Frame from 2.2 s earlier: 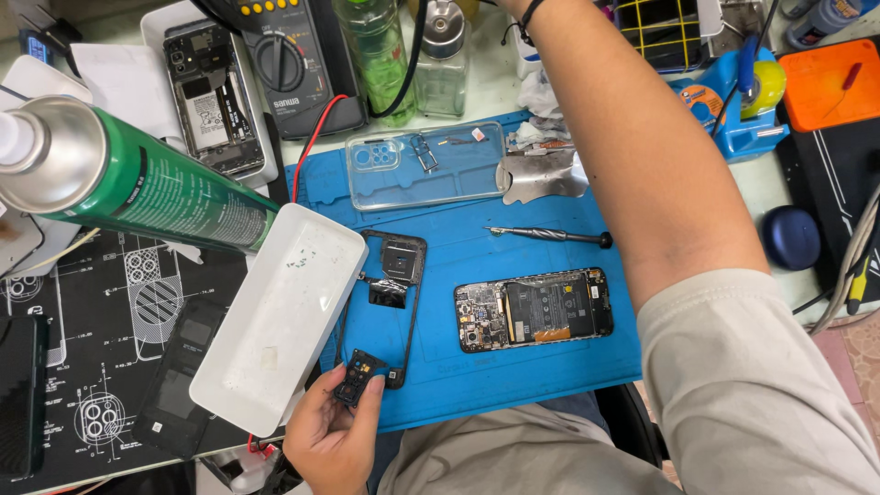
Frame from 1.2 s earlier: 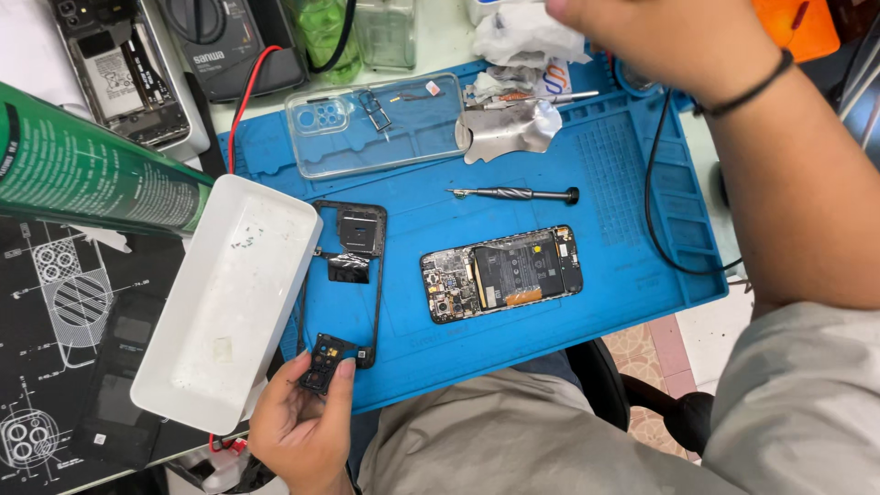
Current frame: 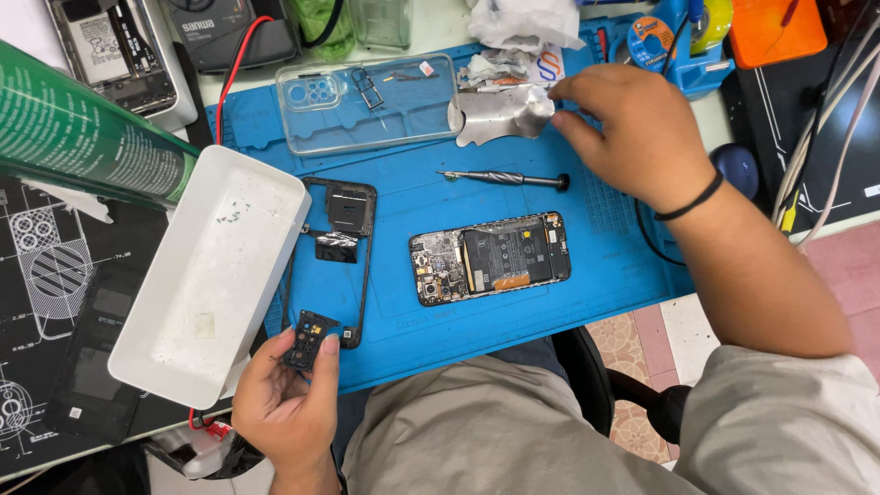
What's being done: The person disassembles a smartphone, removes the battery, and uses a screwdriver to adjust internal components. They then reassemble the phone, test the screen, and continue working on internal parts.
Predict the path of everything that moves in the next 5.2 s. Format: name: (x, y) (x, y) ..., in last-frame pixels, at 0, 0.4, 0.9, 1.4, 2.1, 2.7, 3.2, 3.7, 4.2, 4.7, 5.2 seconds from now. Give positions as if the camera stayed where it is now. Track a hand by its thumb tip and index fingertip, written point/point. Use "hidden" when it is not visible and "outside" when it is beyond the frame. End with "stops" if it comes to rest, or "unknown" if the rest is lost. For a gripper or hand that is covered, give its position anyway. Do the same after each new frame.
black camera lens cover: (311, 341) (311, 344) (311, 346) (311, 346) (317, 341) (308, 337) (389, 325) (421, 362) stops
silver precision craft knife: (520, 85) (520, 85) (507, 91) (494, 20) hidden hidden (565, 249) (484, 368) (476, 382) (477, 382) (464, 387)
left hand: (328, 346)/(293, 328) (331, 348)/(295, 331) (329, 349)/(294, 334) (331, 350)/(295, 335) (334, 345)/(299, 333) (331, 344)/(295, 324) (418, 342)/(363, 303) (440, 386)/(412, 340) (434, 381)/(406, 346) (441, 379)/(405, 338) (444, 376)/(409, 343)
right hand: (555, 118)/(562, 101) (525, 130)/(521, 101) (523, 101)/(525, 73) (548, 61)/(553, 33) outside outside (648, 251)/(636, 215) (524, 370)/(542, 332) (511, 387)/(529, 356) (507, 392)/(523, 363) (497, 385)/(517, 363)

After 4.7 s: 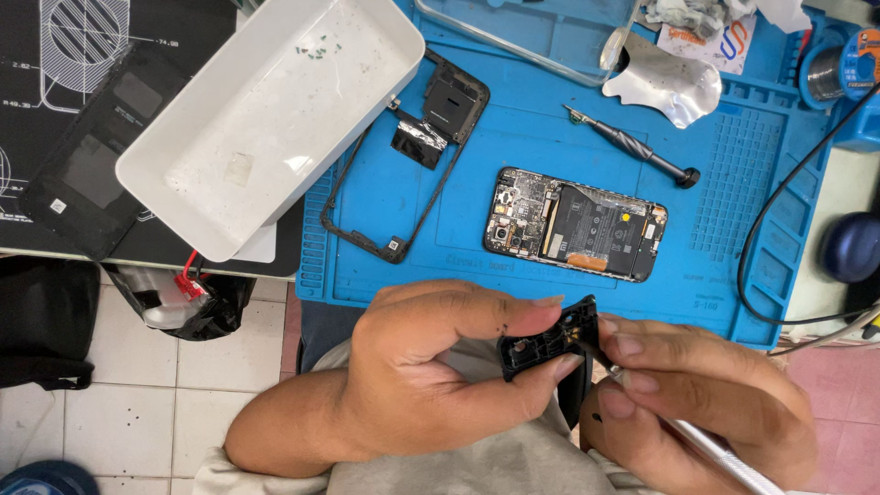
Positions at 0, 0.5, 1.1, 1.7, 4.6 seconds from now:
black camera lens cover: (547, 340) (547, 339) (545, 336) (543, 337) (484, 256)
silver precision craft knife: (701, 440) (684, 441) (680, 441) (664, 441) hidden
left hand: (561, 368)/(546, 306) (559, 362)/(543, 312) (556, 361)/(534, 317) (558, 358)/(532, 313) (502, 296)/(474, 236)
right hand: (600, 399)/(646, 385) (596, 389)/(641, 383) (588, 390)/(633, 381) (590, 379)/(630, 373) outside

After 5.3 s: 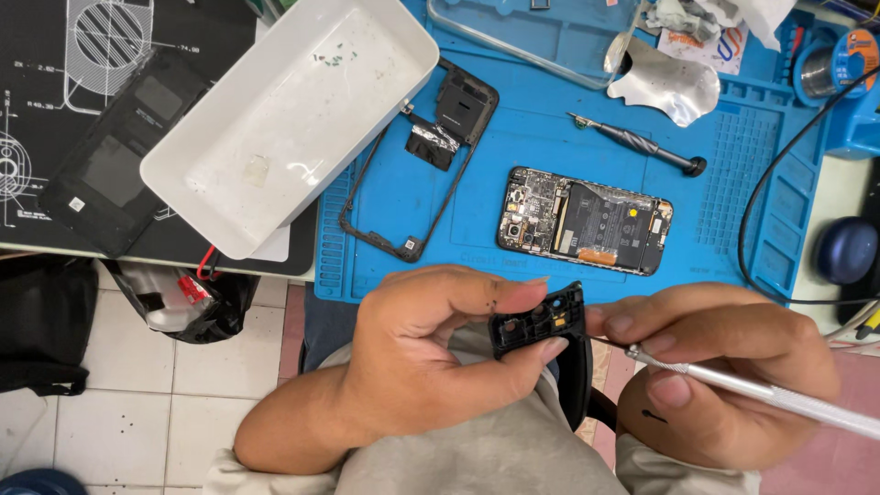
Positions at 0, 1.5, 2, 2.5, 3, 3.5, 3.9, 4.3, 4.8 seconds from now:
black camera lens cover: (538, 322) (540, 333) (539, 331) (539, 334) (540, 331) (540, 332) (526, 328) (444, 275) (364, 253)
silver precision craft knife: (749, 388) (739, 384) (734, 394) (737, 402) (729, 407) (719, 414) (721, 415) (799, 255) (831, 200)
left hand: (547, 359)/(533, 304) (546, 374)/(545, 310) (546, 371)/(540, 310) (548, 370)/(539, 312) (547, 365)/(537, 312) (549, 364)/(539, 309) (532, 360)/(519, 307) (456, 298)/(436, 250) (360, 229)/(389, 243)
right hand: (652, 363)/(679, 327) (633, 358)/(659, 331) (629, 361)/(659, 337) (629, 362)/(660, 343) (625, 360)/(657, 344) (619, 363)/(648, 346) (616, 364)/(638, 344) (732, 292)/(749, 269) (824, 257)/(864, 239)

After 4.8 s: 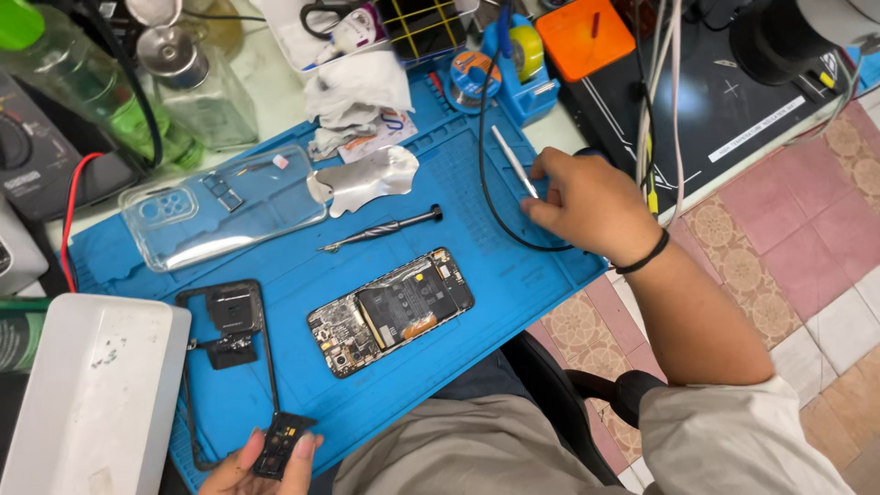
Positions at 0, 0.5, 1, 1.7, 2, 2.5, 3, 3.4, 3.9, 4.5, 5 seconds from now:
black camera lens cover: (282, 444) (255, 459) (267, 447) (279, 440) (280, 441) (282, 442) (282, 444) (276, 441) (246, 432) (274, 456) (277, 452)
silver precision craft knife: (518, 168) (503, 191) stops
black and yellow cleaning brush: hidden hidden hidden (577, 190) outside outside outside outside (411, 283) (364, 378) (375, 383)
left hand: (264, 428)/(300, 417) (236, 443)/(253, 430) (290, 457)/(253, 439) (299, 443)/(263, 430) (298, 443)/(262, 438) (301, 446)/(268, 440) (302, 446)/(269, 440) (297, 444)/(262, 436) (268, 435)/(225, 417) (296, 452)/(250, 449) (298, 448)/(253, 445)
right hand: (532, 209)/(543, 181) (766, 117)/(758, 131) (685, 118)/(688, 127) (590, 212)/(598, 198) (307, 2)/outside outside outside outside (414, 297)/(412, 269) (376, 373)/(369, 365) (381, 377)/(377, 367)

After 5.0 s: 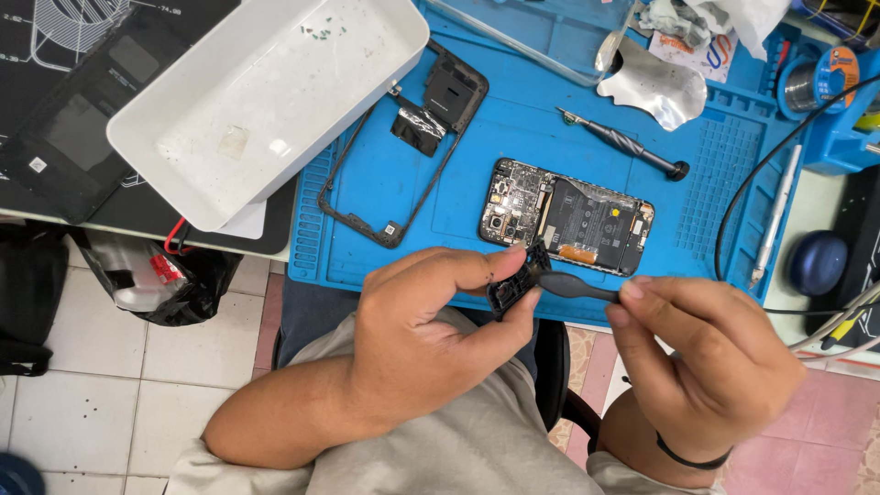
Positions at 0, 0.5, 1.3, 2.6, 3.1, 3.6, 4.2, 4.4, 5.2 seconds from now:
black camera lens cover: (518, 282) (515, 275) (517, 271) (516, 272) (518, 268) (520, 269) (531, 282) (557, 303) (599, 310)
black and yellow cleaning brush: (612, 296) (609, 279) (602, 274) (611, 267) (617, 263) (644, 261) (737, 244) (822, 248) outside
left hand: (533, 294)/(508, 257) (533, 288)/(508, 245) (535, 281)/(510, 246) (533, 282)/(505, 252) (532, 279)/(507, 252) (533, 280)/(506, 257) (549, 306)/(525, 262) (563, 336)/(546, 286) (590, 353)/(593, 282)
right hand: (612, 293)/(645, 288) (604, 290)/(636, 283) (588, 289)/(618, 287) (588, 286)/(616, 284) (589, 287)/(617, 285) (592, 286)/(621, 288) (685, 272)/(701, 277) (780, 279)/(793, 265) (765, 291)/(792, 267)

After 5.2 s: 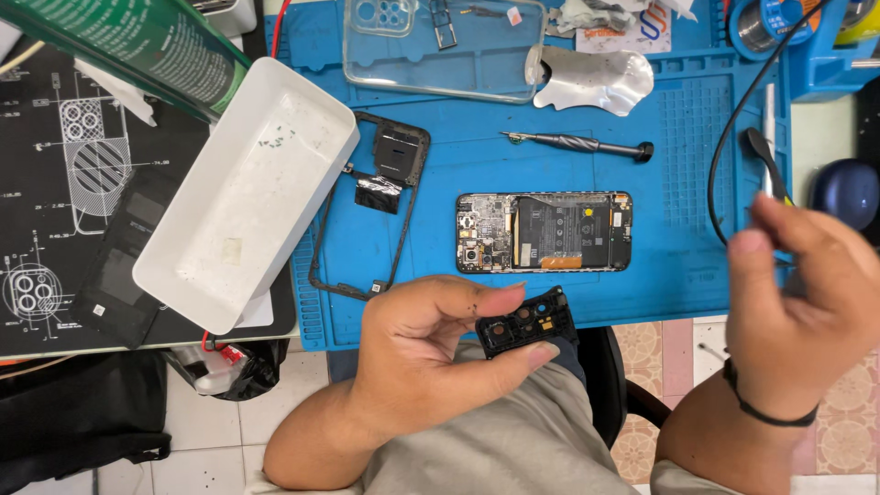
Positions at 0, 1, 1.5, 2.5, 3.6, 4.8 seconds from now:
black camera lens cover: (527, 323) (576, 339) (577, 341) (569, 316) (794, 168) (649, 194)
left hand: (530, 365)/(511, 299) (578, 387)/(573, 318) (570, 379)/(574, 319) (567, 366)/(563, 288) (402, 296)/(344, 210) (384, 293)/(323, 243)
right hand: (741, 247)/(760, 215) (632, 377)/(633, 310) (620, 374)/(637, 314) (604, 328)/(637, 320) (818, 185)/(833, 189) (396, 158)/(399, 122)

